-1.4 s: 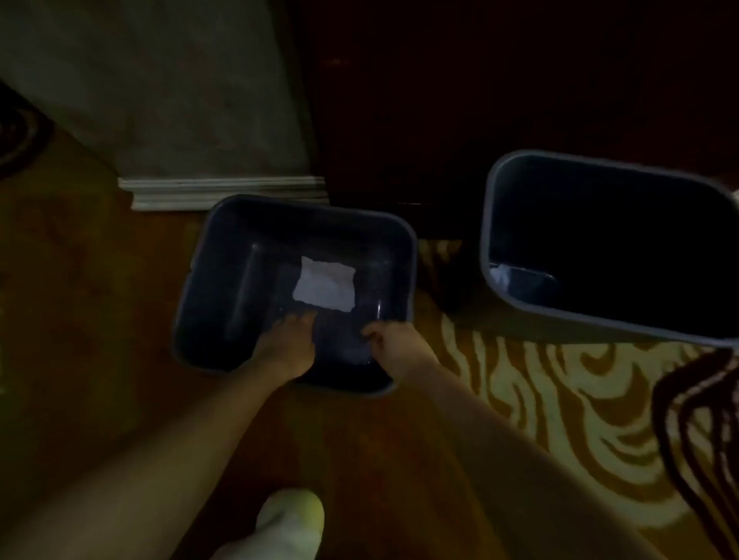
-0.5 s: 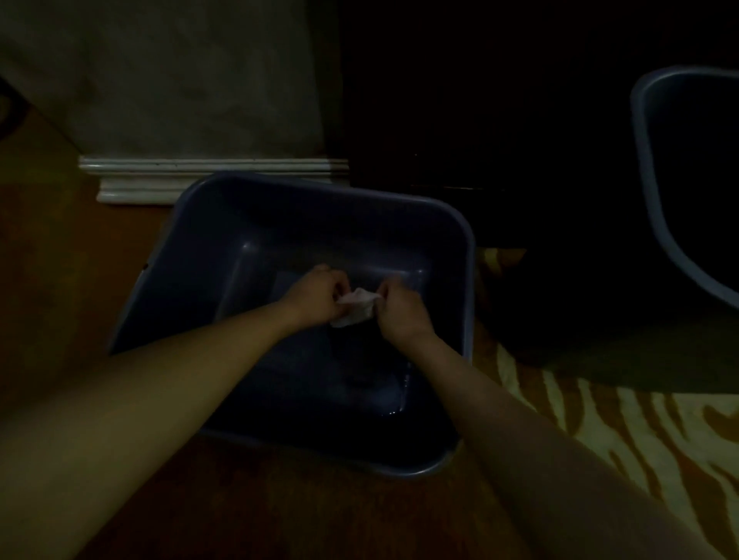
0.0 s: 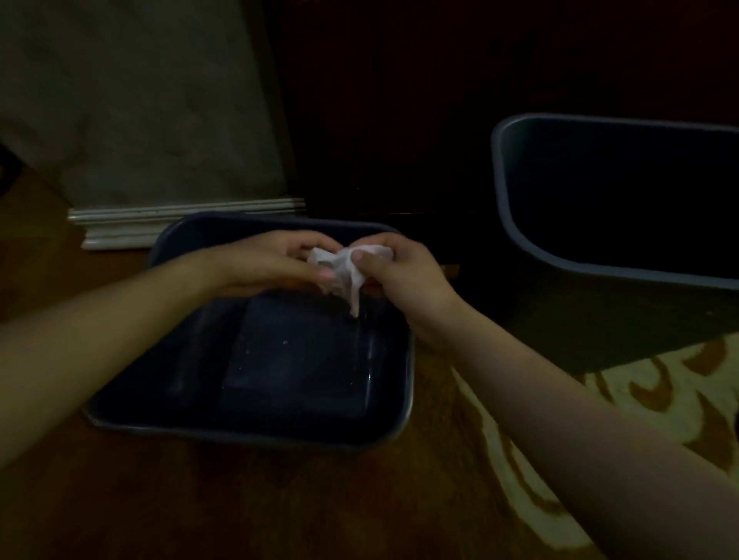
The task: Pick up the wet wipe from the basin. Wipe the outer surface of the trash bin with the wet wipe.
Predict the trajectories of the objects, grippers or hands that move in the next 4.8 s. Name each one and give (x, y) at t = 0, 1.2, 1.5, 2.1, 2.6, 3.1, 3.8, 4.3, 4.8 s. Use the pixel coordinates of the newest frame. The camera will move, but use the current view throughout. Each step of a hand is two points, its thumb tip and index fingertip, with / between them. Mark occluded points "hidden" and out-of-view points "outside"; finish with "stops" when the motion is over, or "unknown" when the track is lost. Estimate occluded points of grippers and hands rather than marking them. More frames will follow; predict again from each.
white wet wipe: (346, 270) outside outside outside (706, 244) outside outside (647, 303) outside
gray plastic trash bin: (618, 237) (560, 253) (559, 256) (559, 299) (560, 314) (567, 311) (571, 311) (574, 315) (575, 317)
left hand: (337, 275)/(352, 259) (694, 260)/(679, 254) (724, 213)/(702, 208) (718, 186)/(714, 199) (691, 144)/(655, 216) (711, 133)/(649, 209) (665, 194)/(684, 220) (639, 198)/(655, 221) (656, 197)/(675, 221)
right hand: (356, 252)/(348, 246) outside outside outside (667, 250)/(703, 197) (701, 379)/outside outside (623, 307)/(657, 268) outside

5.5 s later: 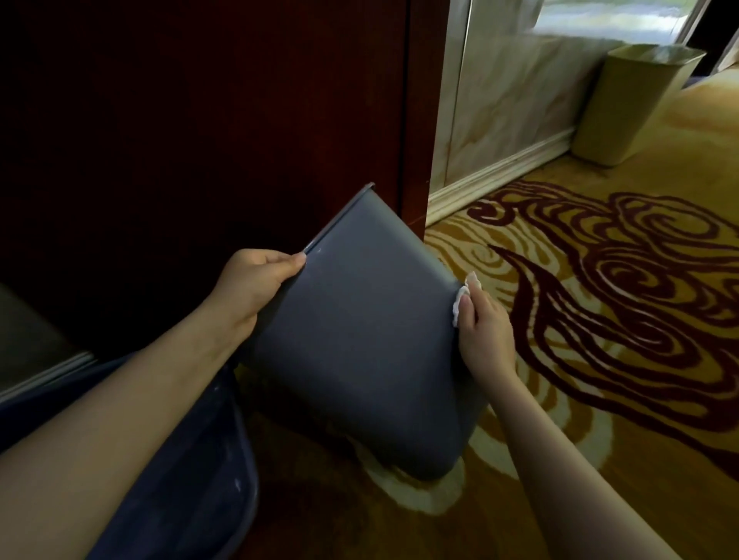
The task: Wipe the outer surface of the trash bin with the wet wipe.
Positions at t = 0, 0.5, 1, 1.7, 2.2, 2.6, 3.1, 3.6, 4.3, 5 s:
white wet wipe: (464, 301) (488, 257) (471, 303) (449, 378) (332, 358) (398, 406) (453, 372) (453, 320) (371, 275) (473, 276)
gray plastic trash bin: (367, 329) (408, 297) (374, 331) (357, 341) (360, 340) (358, 344) (357, 345) (374, 330) (382, 326) (384, 329)
left hand: (306, 252)/(315, 268) (319, 284)/(333, 278) (280, 267)/(305, 286) (269, 289)/(274, 291) (273, 314)/(280, 316) (275, 321)/(279, 316) (252, 278)/(254, 282) (279, 231)/(294, 238) (287, 297)/(304, 290) (285, 285)/(303, 279)
right hand: (466, 291)/(475, 269) (485, 255)/(490, 231) (459, 314)/(469, 285) (445, 383)/(458, 362) (328, 388)/(320, 356) (403, 406)/(401, 390) (463, 367)/(449, 364) (463, 316)/(447, 318) (366, 287)/(362, 261) (471, 278)/(468, 268)

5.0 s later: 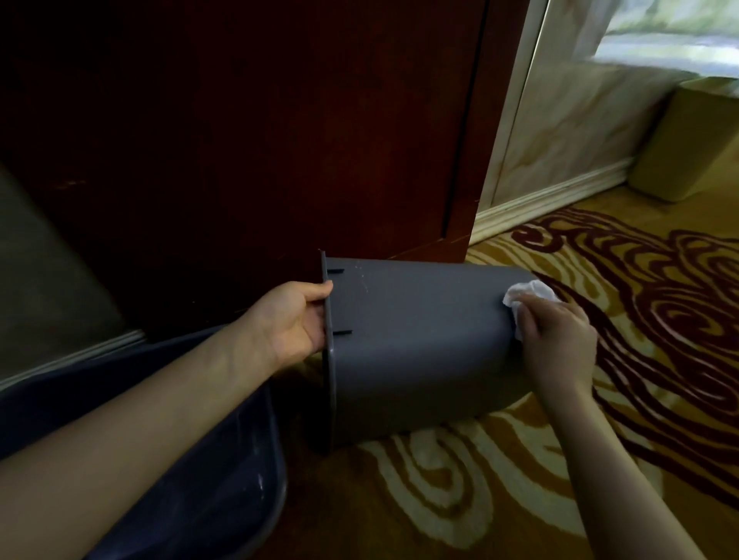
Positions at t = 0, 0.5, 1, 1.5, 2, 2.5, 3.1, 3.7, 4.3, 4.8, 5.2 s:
white wet wipe: (527, 301) (350, 323) (405, 312) (453, 313) (538, 328) (387, 309) (504, 358) (481, 344) (388, 322) (523, 343) (429, 383)
gray plastic trash bin: (430, 344) (441, 349) (447, 355) (448, 358) (438, 369) (464, 366) (452, 390) (435, 389) (438, 383) (435, 385) (431, 387)
left hand: (337, 289)/(353, 284) (332, 294)/(361, 303) (336, 308)/(357, 298) (341, 320)/(360, 310) (343, 276)/(352, 280) (364, 293)/(391, 290) (353, 354)/(376, 353) (339, 343)/(358, 341) (339, 345)/(357, 340) (350, 330)/(366, 334) (350, 318)/(365, 324)
right hand: (525, 303)/(521, 292) (341, 347)/(329, 318) (407, 305)/(396, 282) (445, 306)/(446, 279) (537, 328)/(541, 305) (391, 311)/(379, 281) (507, 349)/(502, 334) (494, 339)/(487, 318) (381, 323)/(379, 292) (528, 333)/(531, 324) (417, 391)/(421, 360)

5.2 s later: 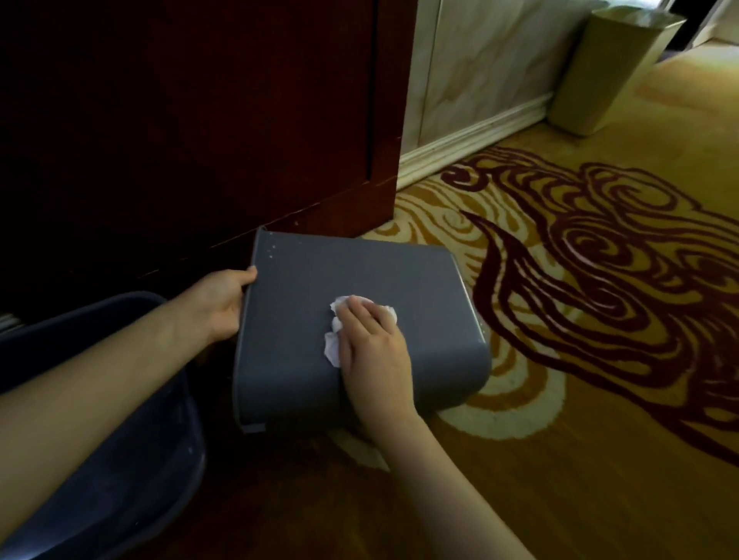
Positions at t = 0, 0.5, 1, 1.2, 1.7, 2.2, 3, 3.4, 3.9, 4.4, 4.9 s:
white wet wipe: (350, 326) (462, 331) (428, 294) (337, 246) (321, 229) (388, 230) (395, 260) (330, 262) (388, 250) (366, 238) (491, 259)
gray plastic trash bin: (356, 330) (348, 334) (372, 309) (398, 301) (405, 312) (404, 317) (398, 280) (385, 266) (385, 271) stops
left hand: (262, 271)/(279, 275) (263, 256)/(280, 264) (276, 227)/(298, 230) (294, 228)/(320, 231) (278, 247)/(302, 245) (276, 248)/(312, 262) (299, 211)/(311, 223) (288, 215)/(321, 230) (288, 233)/(315, 238) (289, 246)/(320, 248) (299, 205)/(312, 207)
right hand: (337, 336)/(339, 304) (474, 320)/(472, 307) (444, 283)/(452, 253) (348, 236)/(353, 195) (308, 228)/(316, 188) (399, 213)/(399, 216) (402, 246)/(403, 212) (331, 264)/(323, 224) (399, 239)/(401, 212) (372, 234)/(364, 192) (502, 255)/(522, 232)

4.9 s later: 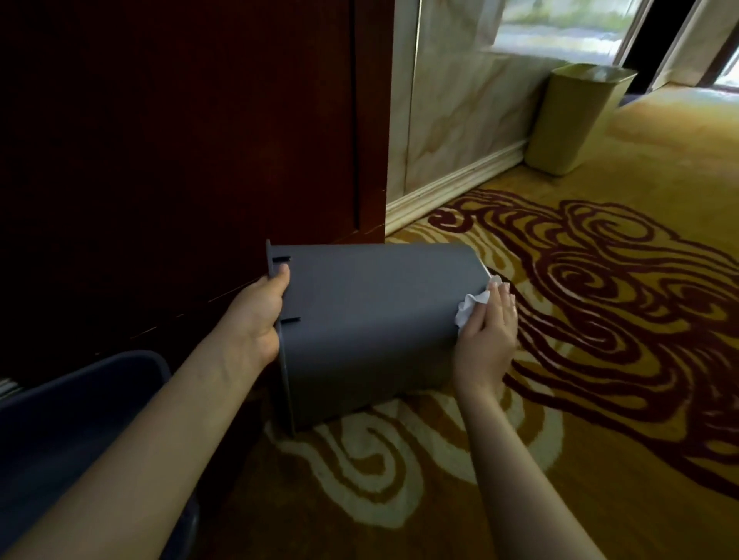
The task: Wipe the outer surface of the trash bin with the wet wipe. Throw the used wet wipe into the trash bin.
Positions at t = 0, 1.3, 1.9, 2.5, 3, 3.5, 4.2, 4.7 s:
white wet wipe: (472, 305) (294, 306) (456, 325) (479, 386) (461, 364) (386, 259) (249, 273) (232, 295)
gray plastic trash bin: (375, 323) (380, 335) (378, 365) (373, 365) (341, 325) (260, 320) (272, 324) (272, 324)
left hand: (288, 264)/(300, 265) (264, 313)/(298, 310) (284, 299)/(295, 311) (287, 326)/(293, 340) (295, 285)/(278, 265) (264, 329)/(262, 315) (244, 254)/(242, 252) (223, 277)/(224, 276)
right hand: (482, 301)/(499, 278) (282, 321)/(269, 275) (449, 333)/(457, 298) (482, 389)/(472, 380) (465, 358)/(457, 366) (371, 238)/(374, 232) (239, 258)/(239, 250) (237, 264)/(246, 264)

